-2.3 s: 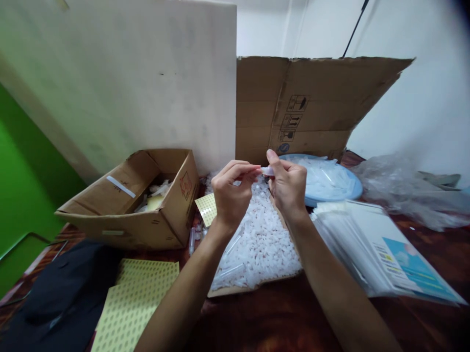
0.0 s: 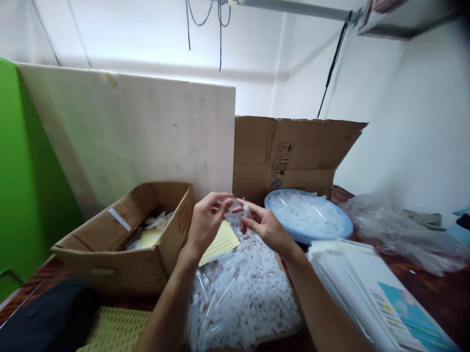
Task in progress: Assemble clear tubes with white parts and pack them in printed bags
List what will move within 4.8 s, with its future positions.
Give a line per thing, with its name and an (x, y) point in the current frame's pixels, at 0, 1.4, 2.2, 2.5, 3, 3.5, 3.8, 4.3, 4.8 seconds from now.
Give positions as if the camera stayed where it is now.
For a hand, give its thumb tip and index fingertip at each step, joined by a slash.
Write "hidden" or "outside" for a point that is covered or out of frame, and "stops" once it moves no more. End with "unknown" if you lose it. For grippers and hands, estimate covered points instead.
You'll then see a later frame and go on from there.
clear plastic tube: (235, 202) (243, 207) (245, 210) (251, 209) hidden hidden hidden hidden hidden
small translucent white cap: (247, 209) (257, 208) (253, 209) (260, 208) hidden hidden hidden hidden hidden
clear plastic tube: hidden hidden hidden hidden hidden hidden (287, 208) (274, 209) (269, 210)
left hand: (234, 201)/(235, 199) (241, 209)/(243, 203) (241, 214)/(246, 210) (242, 213)/(244, 212) (229, 233)/(230, 234) (239, 256)/(241, 254) (265, 292)/(268, 284) (261, 292)/(261, 287) (257, 252)/(258, 255)
right hand: (239, 219)/(233, 201) (256, 201)/(254, 204) (253, 208)/(251, 206) (257, 200)/(258, 208) (288, 207)/(289, 216) (290, 217)/(293, 221) (288, 210)/(288, 205) (270, 207)/(275, 206) (267, 212)/(264, 209)

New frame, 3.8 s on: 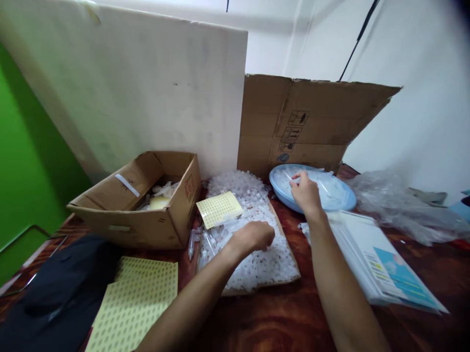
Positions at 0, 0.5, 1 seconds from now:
clear plastic tube: (292, 181) (280, 180) (276, 180)
left hand: (264, 251)/(267, 246) (261, 251)/(260, 247) (260, 218)/(260, 222)
right hand: (293, 183)/(293, 178) (276, 178)/(281, 178) (274, 182)/(270, 179)

